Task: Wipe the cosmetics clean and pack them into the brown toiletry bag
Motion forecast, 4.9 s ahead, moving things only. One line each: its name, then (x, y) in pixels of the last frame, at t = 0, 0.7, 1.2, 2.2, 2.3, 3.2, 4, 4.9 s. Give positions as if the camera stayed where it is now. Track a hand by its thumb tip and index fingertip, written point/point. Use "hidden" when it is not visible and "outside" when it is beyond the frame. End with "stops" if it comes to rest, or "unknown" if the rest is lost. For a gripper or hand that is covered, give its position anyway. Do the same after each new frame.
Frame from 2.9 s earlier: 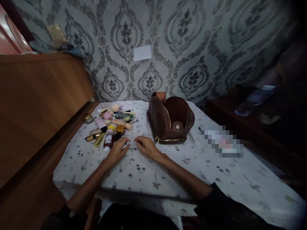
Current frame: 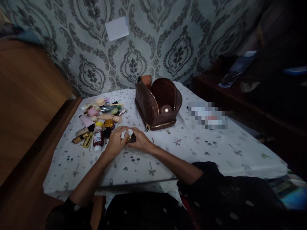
frosted glass jar with gold lid: (130, 137) (127, 137) (128, 137) (126, 138) (125, 138) (125, 140) (127, 138) (127, 137)
white wipe: (124, 135) (115, 142) (129, 144) (116, 144) (117, 146) (115, 141) (116, 143) (119, 142)
left hand: (128, 131)/(131, 130) (118, 139)/(120, 139) (130, 142)/(132, 138) (117, 138)/(119, 135) (118, 139)/(119, 138) (117, 135)/(120, 134) (118, 140)/(121, 136) (120, 139)/(124, 134)
right hand: (125, 144)/(125, 131) (124, 146)/(125, 133) (126, 144)/(125, 135) (124, 144)/(122, 128) (124, 143)/(123, 129) (128, 142)/(123, 129) (129, 136)/(124, 128) (128, 135)/(127, 128)

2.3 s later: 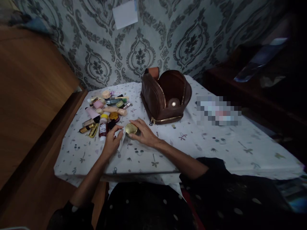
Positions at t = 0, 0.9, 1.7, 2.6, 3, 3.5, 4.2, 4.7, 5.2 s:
frosted glass jar with gold lid: (130, 130) (130, 132) (132, 130) (131, 129) (131, 128) (132, 125) stops
white wipe: (121, 137) (120, 133) (120, 134) (123, 134) (126, 135) (126, 132) (124, 126) (128, 126) (125, 127)
left hand: (123, 131)/(124, 130) (122, 127)/(125, 126) (123, 131)/(126, 128) (125, 131)/(129, 126) (126, 132)/(130, 126) (126, 131)/(131, 125) (126, 122)/(130, 119) (130, 127)/(133, 120) (128, 125)/(132, 120)
right hand: (129, 135)/(128, 122) (132, 133)/(128, 121) (133, 128)/(129, 120) (133, 127)/(132, 121) (134, 127)/(131, 118) (133, 129)/(133, 116) (134, 124)/(133, 118) (135, 123)/(133, 117) (134, 127)/(133, 115)

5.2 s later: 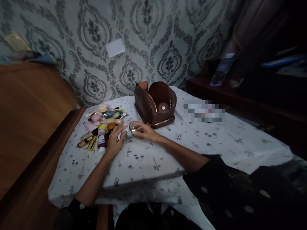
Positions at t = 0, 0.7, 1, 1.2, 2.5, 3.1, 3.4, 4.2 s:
frosted glass jar with gold lid: (130, 130) (130, 128) (131, 128) (131, 129) (135, 127) (135, 130) (133, 132) (133, 121)
white wipe: (123, 134) (125, 130) (125, 130) (125, 130) (132, 133) (125, 131) (124, 134) (124, 136)
left hand: (125, 131)/(128, 127) (125, 132)/(128, 127) (125, 132)/(129, 126) (125, 132)/(129, 127) (128, 140)/(136, 138) (124, 136)/(127, 139) (124, 134)/(126, 134) (128, 134)/(126, 131)
right hand: (131, 133)/(129, 122) (132, 130)/(131, 123) (132, 133)/(131, 122) (132, 131)/(131, 123) (137, 119)/(136, 128) (137, 120)/(136, 130) (134, 122)/(135, 129) (137, 125)/(134, 116)

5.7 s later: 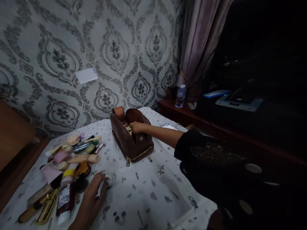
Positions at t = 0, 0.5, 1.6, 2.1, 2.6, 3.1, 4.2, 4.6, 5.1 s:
white wipe: (105, 183) (105, 183) (105, 184) (103, 187) (102, 188) (94, 189) (57, 198) (44, 195) (27, 171)
dark red bottle with white cap and label: (65, 197) (65, 197) (65, 197) (65, 197) (65, 197) (65, 197) (60, 201) (58, 201) (62, 198)
left hand: (106, 185)/(107, 179) (106, 184)/(108, 181) (106, 184)/(108, 181) (104, 184)/(109, 183) (102, 189)/(107, 184) (92, 193)/(99, 186) (56, 202)/(60, 192) (43, 197)/(48, 190) (28, 171)/(34, 165)
right hand: (130, 135)/(129, 132) (131, 136)/(131, 132) (135, 135)/(135, 137) (129, 137)/(128, 134) (131, 134)/(132, 136) (137, 144)/(135, 143) (80, 217)/(71, 222) (81, 213)/(74, 218) (76, 211)/(74, 213)

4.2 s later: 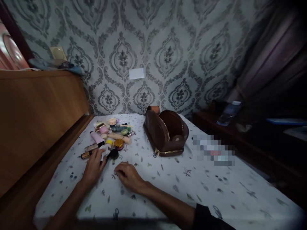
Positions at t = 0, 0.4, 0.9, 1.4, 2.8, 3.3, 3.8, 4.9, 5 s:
small jar with pink and rose-gold lid: hidden hidden hidden hidden hidden hidden (107, 112) (129, 142) (131, 146)
white wipe: (105, 154) (98, 148) (88, 130) hidden hidden hidden (103, 114) (124, 148) (126, 151)
left hand: (105, 156)/(107, 152) (98, 149)/(100, 147) (89, 130)/(91, 128) (98, 132)/(99, 127) (108, 120)/(103, 119) unknown
right hand: (118, 172)/(113, 172) (120, 171)/(115, 172) (118, 167)/(116, 168) (119, 166)/(117, 167) unknown

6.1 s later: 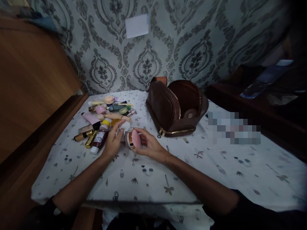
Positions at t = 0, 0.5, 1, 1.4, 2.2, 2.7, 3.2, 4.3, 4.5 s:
white wipe: (124, 128) (122, 130) (124, 133) (123, 133) (124, 134) (125, 134) stops
left hand: (126, 128)/(127, 122) (126, 132)/(124, 123) (124, 130)/(127, 128) (128, 131)/(127, 128) (129, 131)/(129, 129) (130, 132)/(129, 130) stops
right hand: (133, 150)/(132, 129) (132, 150)/(132, 131) (132, 148)/(132, 132) (131, 149)/(131, 132) (132, 146)/(133, 129) (133, 141)/(131, 130) (132, 145)/(131, 130) (139, 145)/(136, 129) (140, 144)/(138, 134)

